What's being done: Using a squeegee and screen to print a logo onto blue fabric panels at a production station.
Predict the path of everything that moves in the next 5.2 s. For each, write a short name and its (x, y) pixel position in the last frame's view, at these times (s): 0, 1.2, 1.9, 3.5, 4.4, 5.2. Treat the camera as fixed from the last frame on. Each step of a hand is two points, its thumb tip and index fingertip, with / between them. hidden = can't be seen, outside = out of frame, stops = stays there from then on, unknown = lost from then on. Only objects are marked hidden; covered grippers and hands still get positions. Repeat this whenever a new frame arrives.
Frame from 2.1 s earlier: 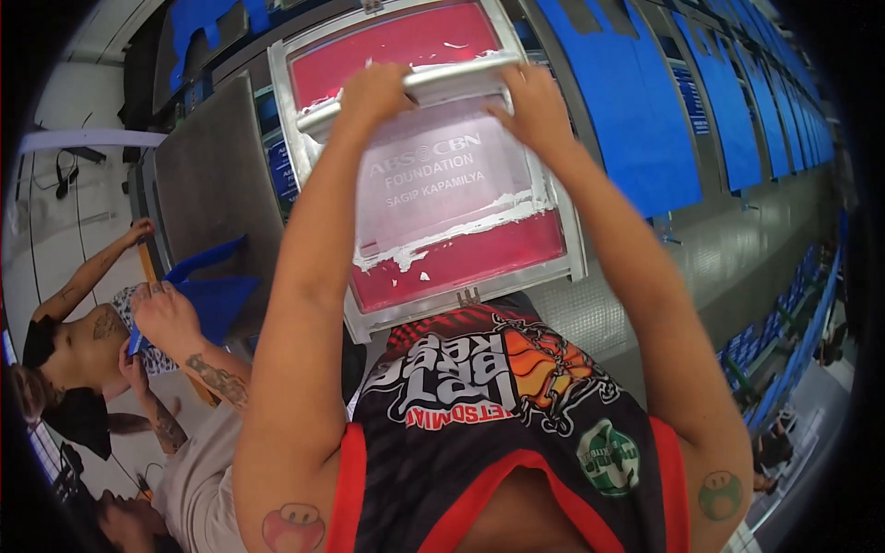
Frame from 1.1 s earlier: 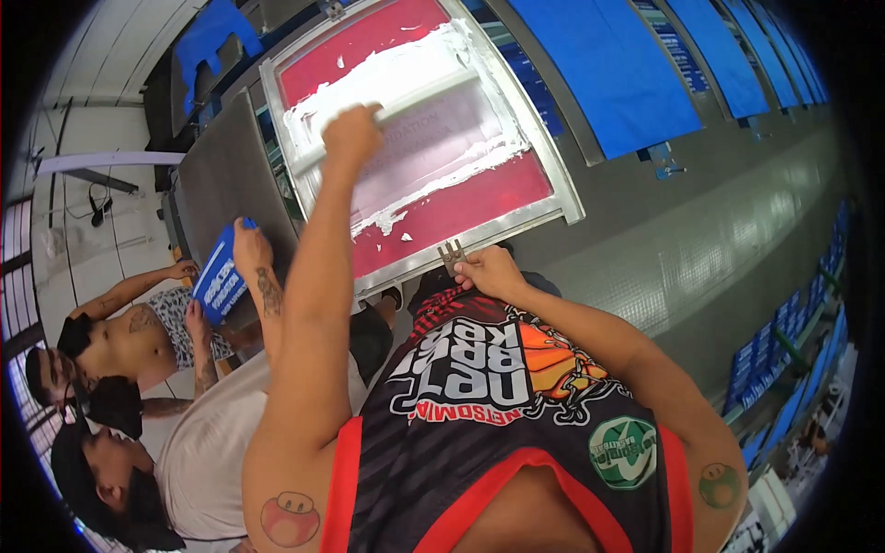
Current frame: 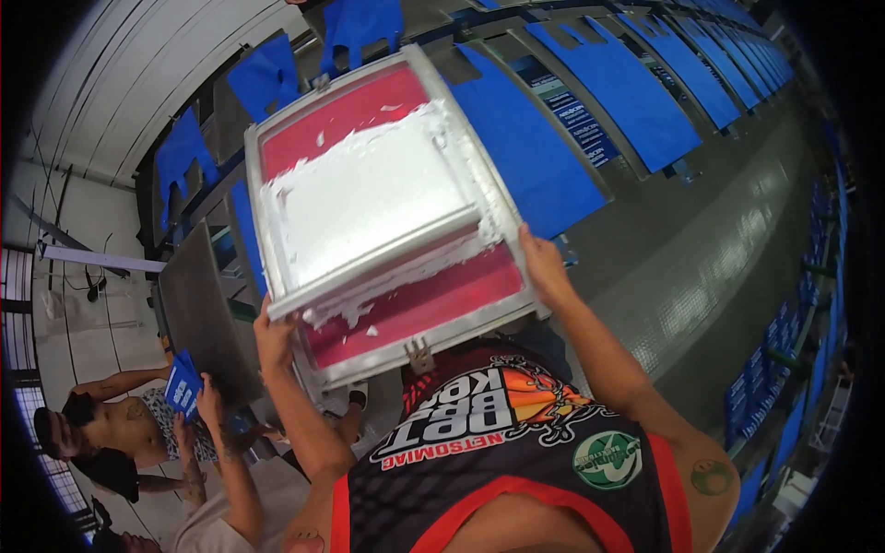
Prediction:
metal-handled squeegee: (379, 265) (479, 194) (484, 199) (475, 180) (425, 96) (506, 227)
aluminum printing screen with red mesh: (384, 214) (459, 166) (461, 156) (461, 156) (465, 177) (475, 165)
left hand: (298, 315)/(280, 289) (416, 234)/(404, 224) (426, 239)/(424, 223) (407, 217)/(407, 209) (426, 111)/(416, 94) (491, 227)/(497, 217)
right hand: (524, 224)/(517, 245) (528, 273)/(530, 284) (549, 183)/(525, 141) (541, 154)/(539, 149) (524, 281)/(522, 295) (523, 278)/(527, 290)

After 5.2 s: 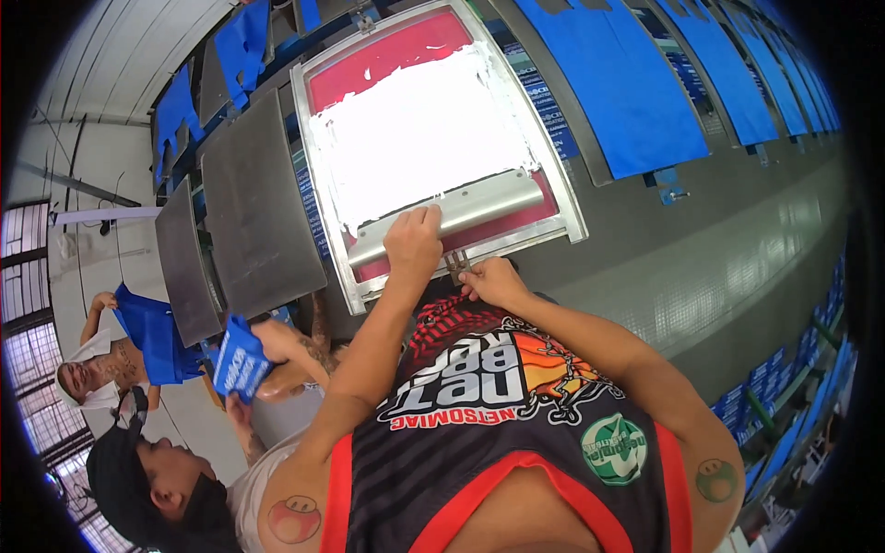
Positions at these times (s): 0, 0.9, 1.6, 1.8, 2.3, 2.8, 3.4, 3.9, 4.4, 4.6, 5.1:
metal-handled squeegee: (442, 221) (534, 141) (589, 110) (601, 119) (640, 121) (608, 91) (579, 45) (581, 49) (574, 32) (570, 32) (562, 6)
aluminum printing screen with red mesh: (426, 145) (546, 96) (590, 84) (598, 95) (593, 88) (593, 88) (593, 88) (593, 88) (593, 88) (593, 88) (607, 94)
left hand: (425, 221)/(433, 209) (442, 163)/(417, 137) (523, 133)/(509, 123) (537, 132)/(524, 121) (574, 143)/(575, 121) (554, 104)/(561, 95) (526, 57)/(519, 51) (525, 67)/(522, 61) (523, 45)/(515, 34) (577, 39)/(564, 18) (564, 18)/(558, 2)
right hand: (460, 274)/(466, 286) (668, 144)/(655, 160) (683, 119)/(678, 132) (688, 122)/(681, 134) (684, 104)/(687, 75) (656, 92)/(645, 81) (631, 46)/(627, 41) (640, 64)/(633, 55) (630, 43)/(623, 30) (642, 83)/(645, 82) (669, 207)/(663, 218)

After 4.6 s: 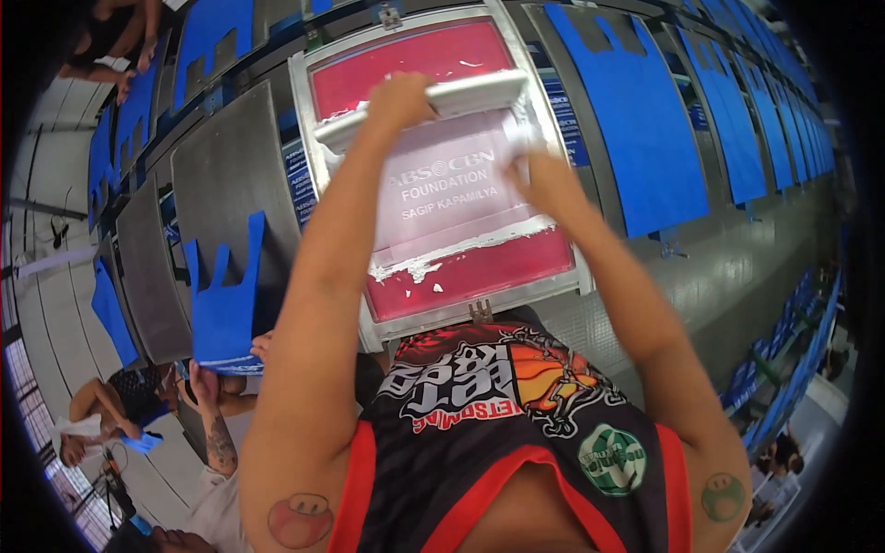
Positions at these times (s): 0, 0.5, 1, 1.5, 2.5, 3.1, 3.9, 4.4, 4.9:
metal-handled squeegee: (422, 105) (417, 70) (470, 245) (433, 229) (606, 158) (619, 180) (639, 163) (618, 99) (616, 101)
aluminum printing screen with red mesh: (436, 173) (455, 184) (454, 172) (441, 174) (620, 139) (628, 151) (640, 134) stops
left hand: (426, 116)/(420, 84) (414, 88)/(416, 63) (457, 255)/(469, 236) (346, 265)/(334, 240) (555, 177)/(538, 165) (567, 190)/(553, 170) (583, 178)/(590, 162) (567, 112)/(563, 102) (561, 121)/(559, 109)
right hand: (497, 176)/(510, 168) (484, 334)/(480, 340) (480, 317)/(480, 325) (573, 208)/(565, 215) (690, 178)/(679, 185) (697, 179)/(684, 185) (684, 166)/(678, 155) (663, 108)/(659, 105) (665, 117)/(662, 112)

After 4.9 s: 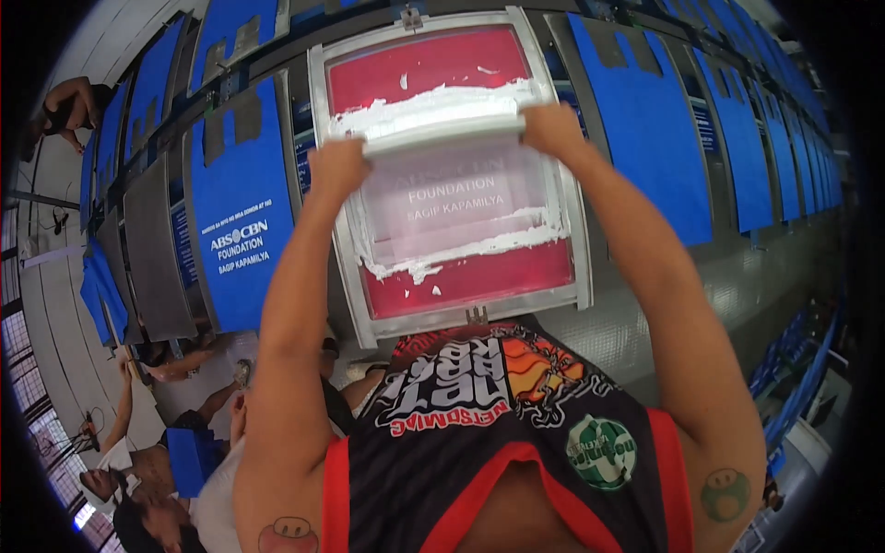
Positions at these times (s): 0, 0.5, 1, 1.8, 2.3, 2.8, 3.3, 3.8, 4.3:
metal-handled squeegee: (442, 131) (450, 106) (433, 96) (467, 272) (429, 222) (620, 188) (649, 187) (652, 190) (649, 195)
aluminum printing screen with red mesh: (445, 169) (445, 169) (455, 181) (463, 182) (452, 173) (639, 172) (643, 153) stops
left hand: (361, 170)/(362, 156) (376, 126)/(373, 112) (428, 110)/(426, 86) (451, 272)/(461, 261) (344, 265)/(335, 244) (550, 204)/(540, 184) (594, 201)/(580, 191) (603, 200)/(588, 192) (600, 209)/(588, 195)
right hand: (532, 139)/(530, 132) (533, 117)/(530, 92) (470, 327)/(467, 332) (474, 321)/(475, 328) (574, 224)/(564, 231) (706, 228)/(691, 236) (706, 203)/(694, 210) (649, 269)/(644, 278) (648, 274)/(643, 281)

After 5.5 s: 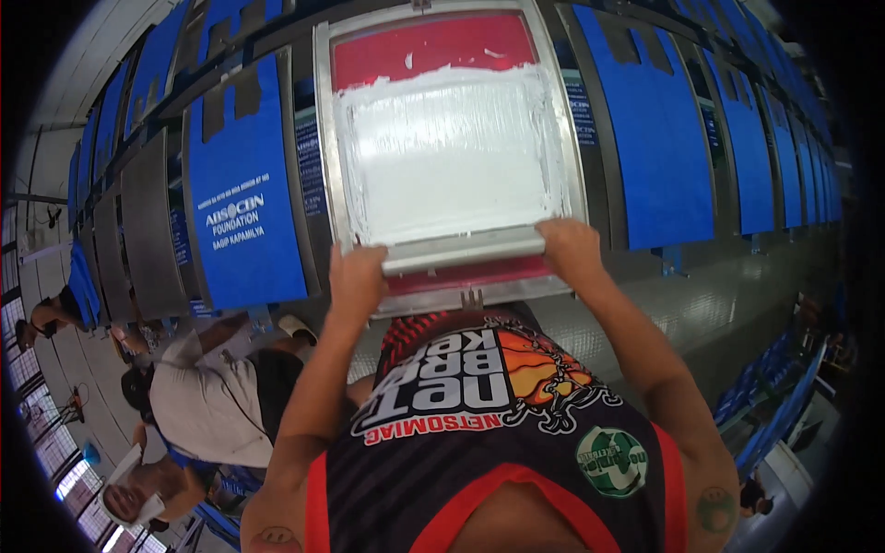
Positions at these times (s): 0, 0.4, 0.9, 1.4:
metal-handled squeegee: (459, 252) (459, 189) (463, 232) (453, 90)
left hand: (374, 266)/(383, 256) (366, 210)/(375, 200) (371, 244)/(380, 232) (405, 107)/(399, 84)
right hand: (551, 236)/(545, 233) (547, 193)/(542, 181) (549, 223)/(545, 215) (517, 104)/(522, 73)

